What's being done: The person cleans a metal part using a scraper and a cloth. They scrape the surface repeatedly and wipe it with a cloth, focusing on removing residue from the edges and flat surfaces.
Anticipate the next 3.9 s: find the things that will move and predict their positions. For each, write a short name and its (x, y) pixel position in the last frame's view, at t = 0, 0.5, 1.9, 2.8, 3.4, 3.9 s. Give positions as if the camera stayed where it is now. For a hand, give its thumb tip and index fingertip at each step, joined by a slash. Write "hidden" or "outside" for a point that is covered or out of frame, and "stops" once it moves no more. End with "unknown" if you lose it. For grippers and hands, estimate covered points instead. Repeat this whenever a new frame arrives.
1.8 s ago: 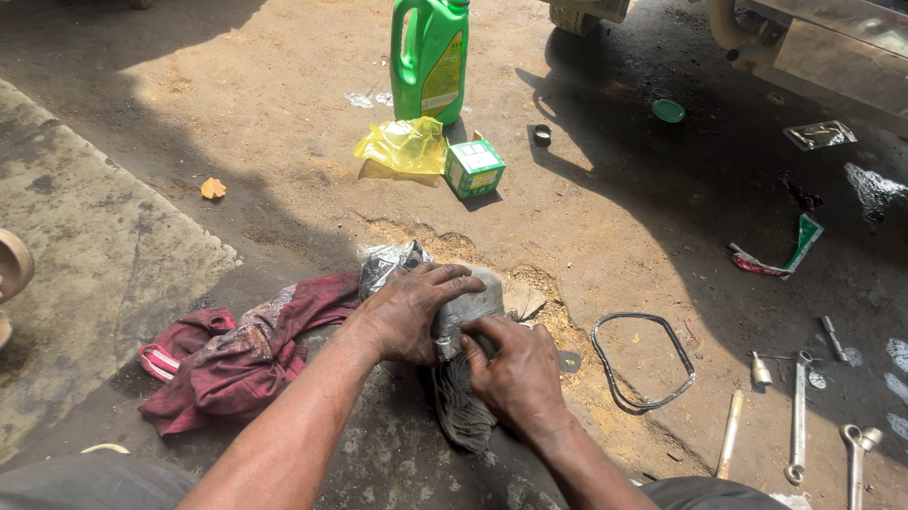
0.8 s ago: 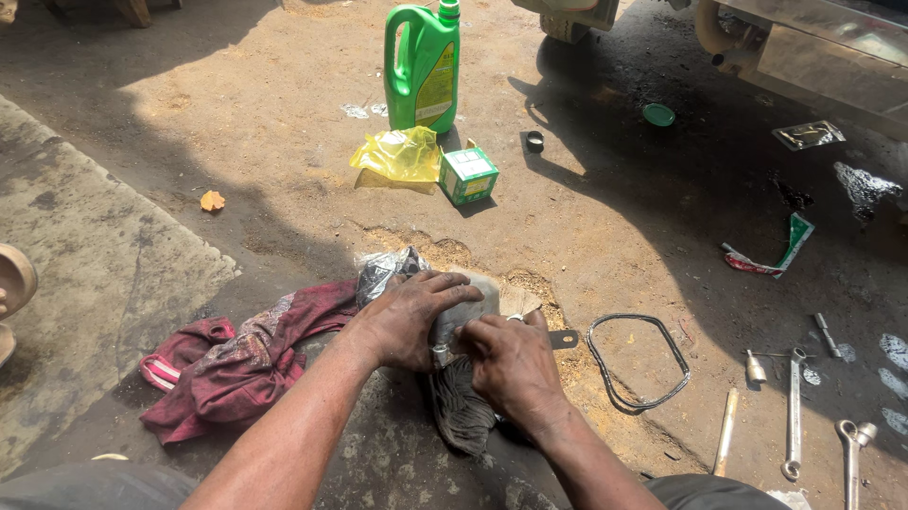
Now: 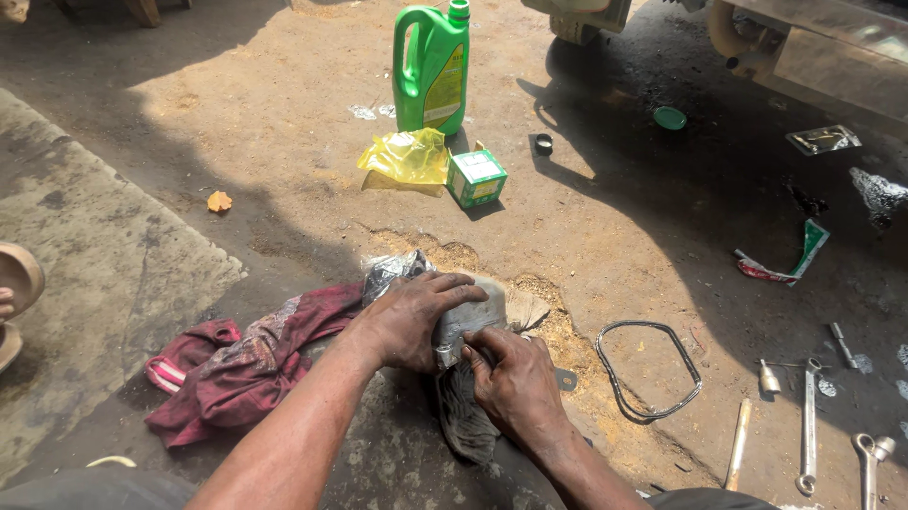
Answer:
flat metal scraper blade: (546, 373) (491, 367) (483, 351) (555, 348) (500, 338) (592, 370)
left hand: (446, 367)/(482, 297) (445, 366)/(482, 296) (450, 367)/(485, 292) (447, 360)/(481, 281) (456, 357)/(475, 278) (453, 358)/(474, 278)
right hand: (464, 352)/(466, 344) (459, 355)/(459, 351) (475, 359)/(466, 345) (492, 337)/(481, 327) (491, 338)/(475, 333) (534, 352)/(528, 346)

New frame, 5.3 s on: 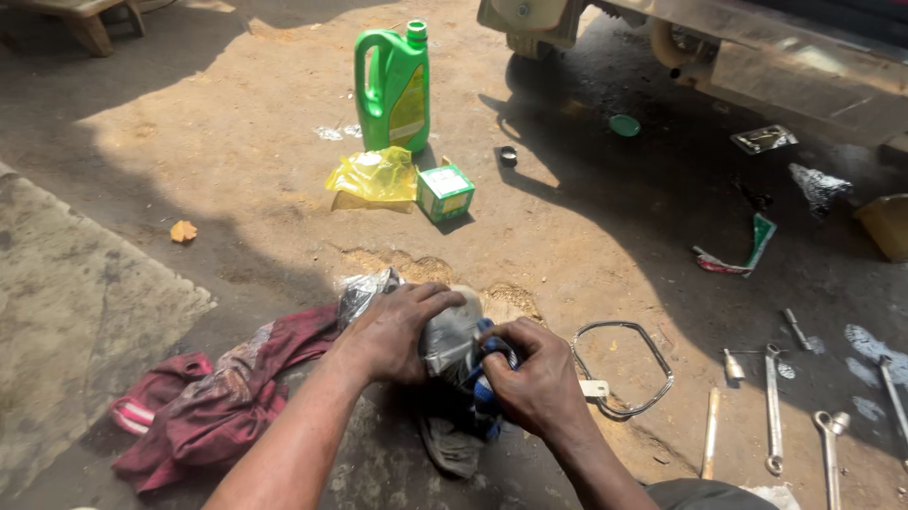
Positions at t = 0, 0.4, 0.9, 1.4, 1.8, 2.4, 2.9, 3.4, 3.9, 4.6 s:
grey metal cover: (450, 333) (457, 327) (448, 325) (449, 324) (446, 321) (444, 315) (442, 314) (441, 322) (448, 325) (450, 323)
flat metal scraper blade: (579, 388) (560, 382) (580, 364) (563, 345) (496, 327) (494, 324) (494, 324) (489, 329) (491, 328) (544, 363)
blue striped cloth: (487, 380) (469, 387) (499, 449) stops
left hand: (430, 362)/(463, 289) (428, 377)/(470, 295) (420, 379)/(458, 296) (419, 376)/(453, 291) (420, 371)/(450, 290) (420, 363)/(448, 284) (421, 364)/(447, 288) (419, 368)/(447, 290) (423, 373)/(458, 295) (426, 370)/(458, 291)
right hand: (487, 359)/(476, 340) (480, 416)/(482, 405) (545, 397)/(548, 380) (562, 371)/(568, 353) (498, 328)/(491, 342) (497, 326)/(493, 346) (497, 325)/(495, 343) (495, 326)/(489, 348) (488, 314)/(486, 324) (482, 315)/(484, 327)

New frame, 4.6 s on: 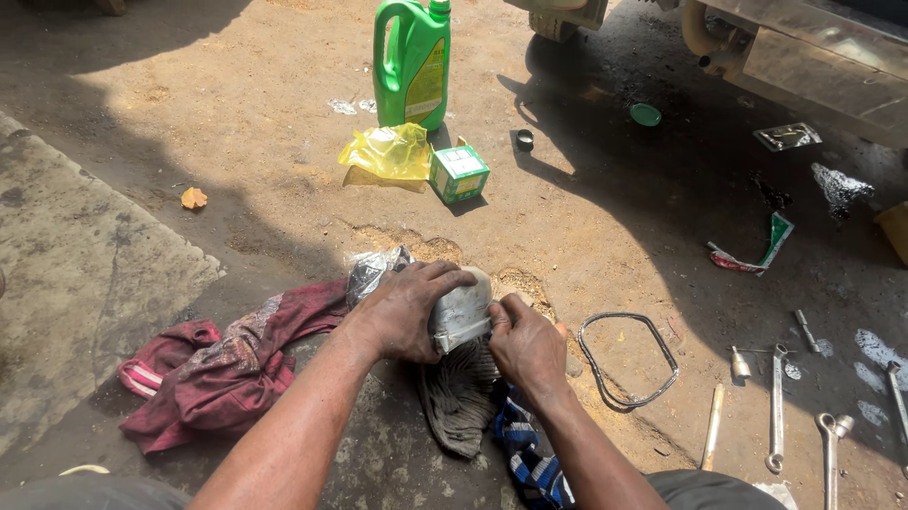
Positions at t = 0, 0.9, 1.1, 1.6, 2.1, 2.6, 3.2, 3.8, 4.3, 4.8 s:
flat metal scraper blade: (553, 356) (561, 351) (559, 345) (564, 337) (560, 339) (566, 342) (546, 340) (500, 314) stops
left hand: (434, 357)/(471, 279) (432, 361)/(471, 284) (434, 359)/(473, 285) (435, 359)/(476, 287) (435, 353)/(470, 281) (431, 352)/(467, 278) (432, 350)/(468, 274) (426, 351)/(455, 266) stops
right hand: (493, 304)/(494, 316) (486, 302)/(491, 313) (485, 307)/(487, 319) (489, 297)/(494, 302) (483, 304)/(496, 308) (487, 310)/(497, 320) (480, 311)/(493, 317) (491, 318)/(491, 302) (495, 318)/(495, 303) (492, 326)/(494, 307)

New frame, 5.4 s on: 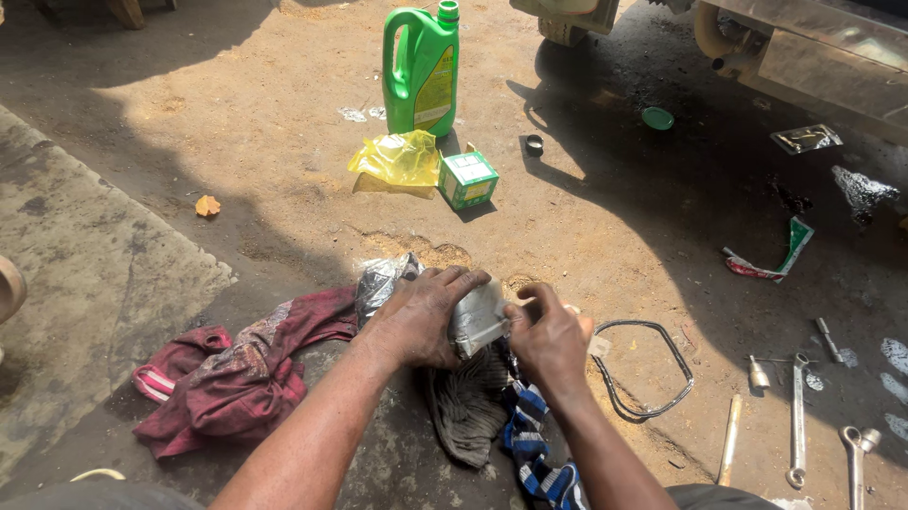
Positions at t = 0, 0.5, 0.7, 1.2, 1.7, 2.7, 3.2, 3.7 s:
grey metal cover: (475, 316) (472, 319) (470, 319) (466, 325) (474, 308) (479, 331) (498, 319) (485, 305)
flat metal scraper blade: (579, 339) (573, 338) (564, 338) (544, 343) (610, 341) (594, 386) stops
blue striped cloth: (531, 445) (531, 445) (531, 445) (531, 445) (531, 445) (513, 324) (483, 369) (514, 315)
left hand: (452, 363)/(482, 276) (451, 363)/(481, 280) (448, 364)/(481, 281) (447, 366)/(481, 273) (452, 361)/(474, 260) (465, 361)/(486, 274) (465, 340)/(489, 274) (459, 355)/(486, 272)
right hand: (498, 309)/(504, 304) (489, 314)/(498, 322) (488, 319)/(499, 326) (485, 306)/(486, 301) (539, 339)/(553, 329) (477, 332)/(481, 330) (462, 367)/(470, 348) (474, 358)/(470, 339)

